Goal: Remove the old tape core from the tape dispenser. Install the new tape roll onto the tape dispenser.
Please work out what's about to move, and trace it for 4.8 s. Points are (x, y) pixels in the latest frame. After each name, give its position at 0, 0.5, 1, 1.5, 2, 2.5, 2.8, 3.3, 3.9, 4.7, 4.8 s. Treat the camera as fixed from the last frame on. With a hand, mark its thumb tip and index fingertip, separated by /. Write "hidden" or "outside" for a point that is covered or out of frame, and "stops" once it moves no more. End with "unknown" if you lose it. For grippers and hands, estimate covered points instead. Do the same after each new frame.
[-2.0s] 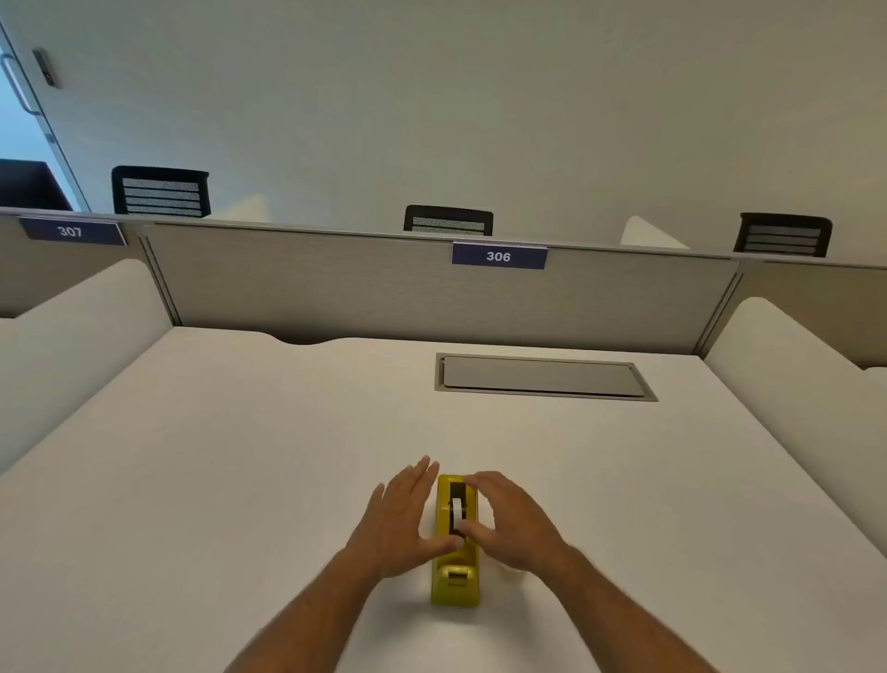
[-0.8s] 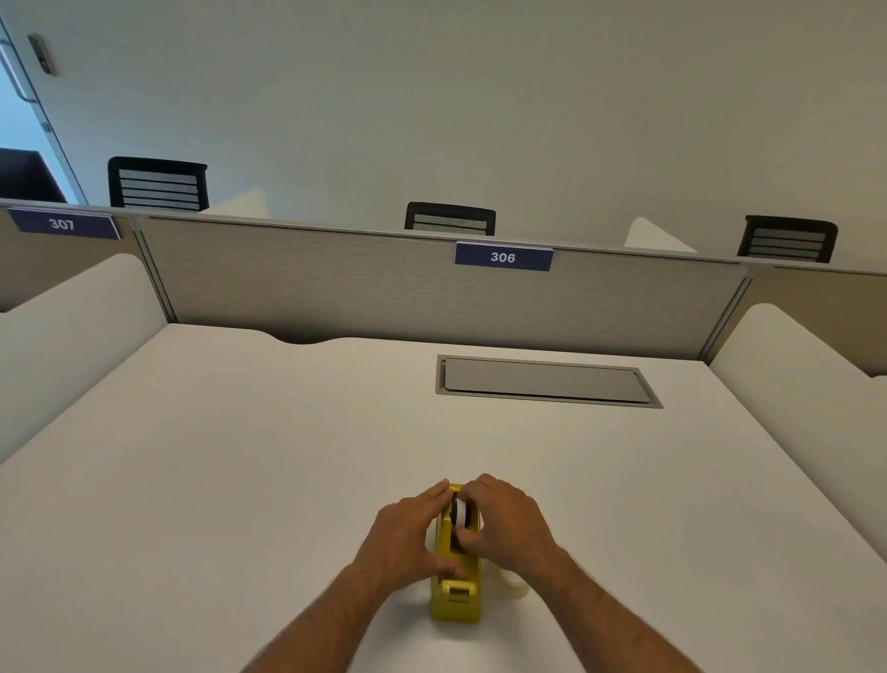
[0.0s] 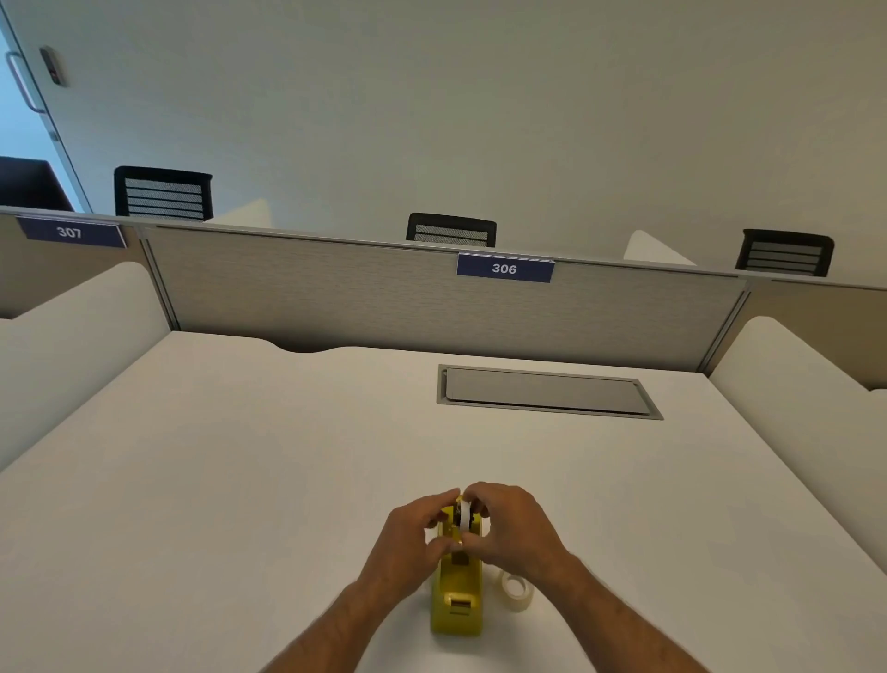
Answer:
empty white tape core: (464, 515) (454, 508) (465, 515) (465, 514) (464, 516) (469, 513) (474, 517) (498, 515) (516, 547) (512, 544) hidden
roll of clear tape: (514, 590) (514, 590) (514, 590) (514, 590) (514, 590) (514, 590) (514, 590) (514, 590) (514, 590) (515, 572) (507, 541)
left hand: (461, 538)/(458, 486) (464, 525)/(456, 483) (467, 530)/(472, 490) (468, 526)/(474, 494) (469, 526)/(478, 495) (480, 535)/(480, 493) (469, 537)/(479, 494) (471, 533)/(463, 501) stops
right hand: (447, 535)/(457, 503) (460, 512)/(462, 496) (468, 517)/(463, 503) (466, 513)/(461, 503) (466, 513)/(461, 505) (474, 508)/(464, 503) (477, 509)/(467, 504) (501, 508)/(503, 508) (529, 546)/(523, 542) (494, 572)/(518, 546) (496, 546)/(515, 522)

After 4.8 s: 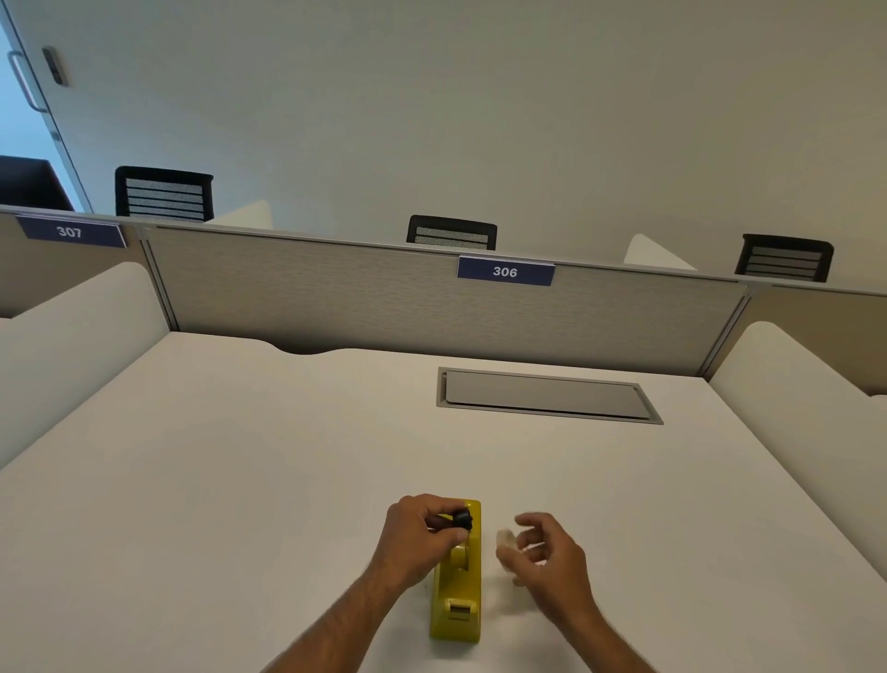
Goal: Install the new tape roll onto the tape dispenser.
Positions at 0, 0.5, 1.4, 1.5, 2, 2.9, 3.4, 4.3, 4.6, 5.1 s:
roll of clear tape: (507, 547) (484, 522) (465, 527) (463, 528) (456, 528) (459, 530) (459, 531) stops
left hand: (465, 535)/(466, 503) (466, 530)/(476, 500) (463, 531)/(474, 508) (459, 532)/(469, 508) (445, 536)/(450, 498) (452, 533)/(447, 481) (456, 531)/(447, 479) (469, 552)/(460, 498) (462, 549)/(459, 503) (466, 554)/(461, 507)
right hand: (496, 551)/(515, 526) (477, 535)/(482, 501) (463, 551)/(468, 514) (463, 551)/(464, 517) (464, 544)/(463, 515) (463, 538)/(464, 505) (464, 537)/(461, 513) (456, 546)/(455, 515) (456, 549)/(451, 516) (459, 533)/(454, 525)

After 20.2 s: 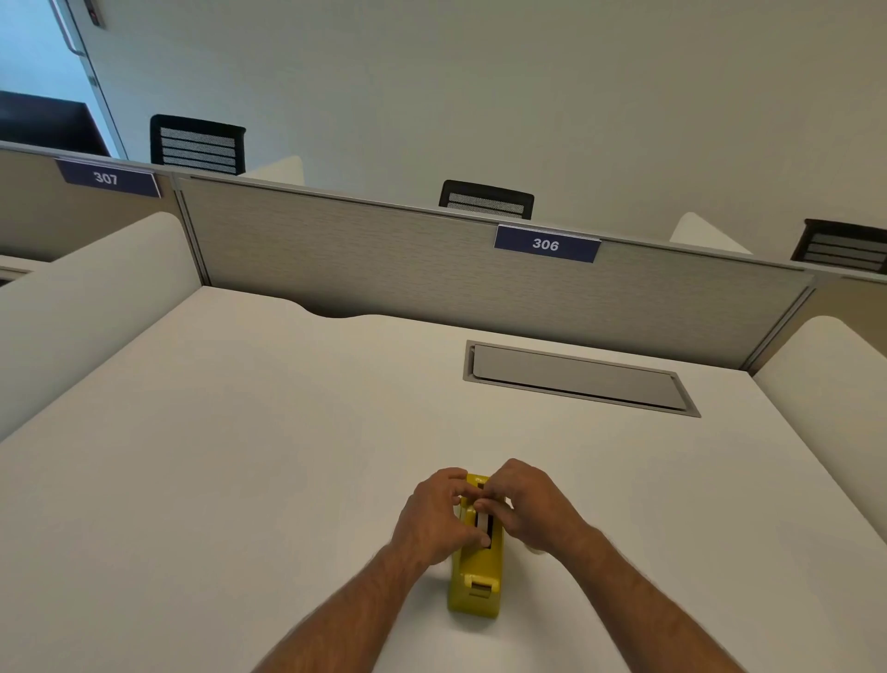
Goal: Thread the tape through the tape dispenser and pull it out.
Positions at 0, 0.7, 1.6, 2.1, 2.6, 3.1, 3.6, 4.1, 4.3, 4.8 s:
left hand: (495, 542)/(484, 492) (497, 544)/(485, 492) (494, 543)/(485, 495) (494, 545)/(482, 495) (493, 545)/(481, 495) (492, 559)/(480, 478) stops
right hand: (473, 499)/(477, 497) (479, 505)/(480, 502) (479, 509)/(475, 499) (478, 510)/(483, 495) (475, 508)/(482, 490) (476, 512)/(483, 499) (472, 542)/(483, 528) (474, 574)/(475, 547) (478, 622)/(480, 582) (484, 650)/(483, 612)

